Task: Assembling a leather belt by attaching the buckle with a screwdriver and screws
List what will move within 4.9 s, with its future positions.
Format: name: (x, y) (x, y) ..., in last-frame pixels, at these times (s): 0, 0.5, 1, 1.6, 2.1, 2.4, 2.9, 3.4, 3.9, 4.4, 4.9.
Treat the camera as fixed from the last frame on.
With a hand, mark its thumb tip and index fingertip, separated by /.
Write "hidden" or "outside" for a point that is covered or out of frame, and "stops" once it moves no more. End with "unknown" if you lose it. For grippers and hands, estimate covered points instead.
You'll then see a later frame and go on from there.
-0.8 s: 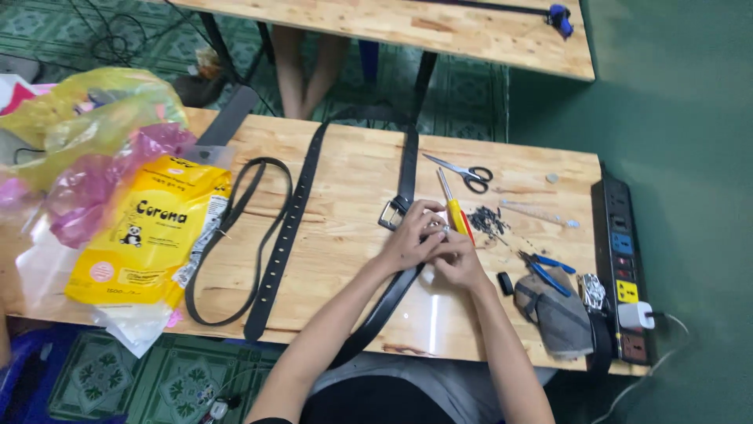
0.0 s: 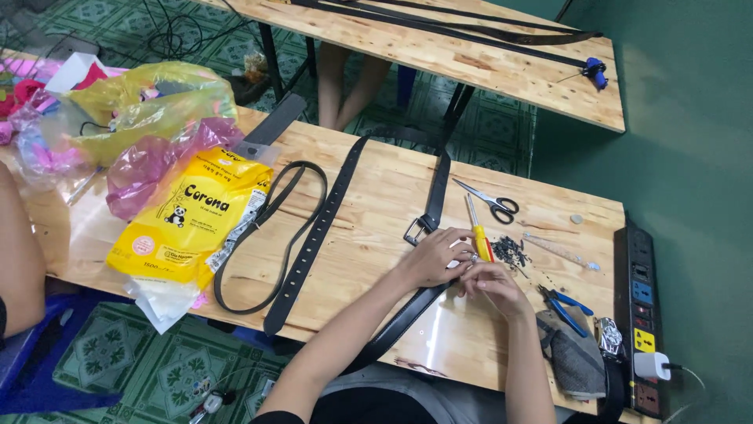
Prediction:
black leather belt with silver buckle: (397, 326) (396, 328) (399, 325) (398, 326) (405, 322) (402, 321) (402, 323) (400, 327) (399, 323) (396, 319) (407, 314)
left hand: (473, 263)/(473, 253) (469, 267)/(478, 255) (471, 264)/(467, 254) (471, 263)/(475, 254) (468, 264)/(479, 256) (468, 261)/(479, 253) (459, 265)/(448, 258) (451, 274)/(447, 266) (451, 268)/(450, 258) (459, 251)/(458, 247) (462, 262)/(463, 243)
right hand: (478, 287)/(462, 281) (478, 286)/(458, 275) (476, 288)/(459, 282) (466, 288)/(449, 281) (467, 282)/(454, 271) (465, 276)/(455, 262) (469, 259)/(470, 259) (456, 275)/(461, 271) (457, 271)/(461, 269) (458, 263)/(463, 257) (468, 255)/(474, 245)

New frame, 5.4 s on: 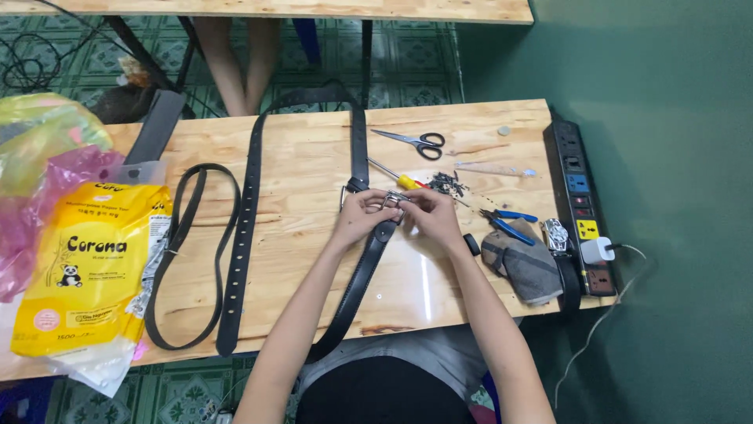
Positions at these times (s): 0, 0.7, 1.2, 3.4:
black leather belt with silver buckle: (359, 280) (354, 298) (317, 284) (417, 106)
left hand: (396, 214)/(394, 197) (392, 248)/(391, 238) (298, 380)/(295, 363) (243, 58)/(230, 49)
right hand: (400, 206)/(401, 194) (413, 195)/(413, 193) (382, 131)/(382, 136) outside

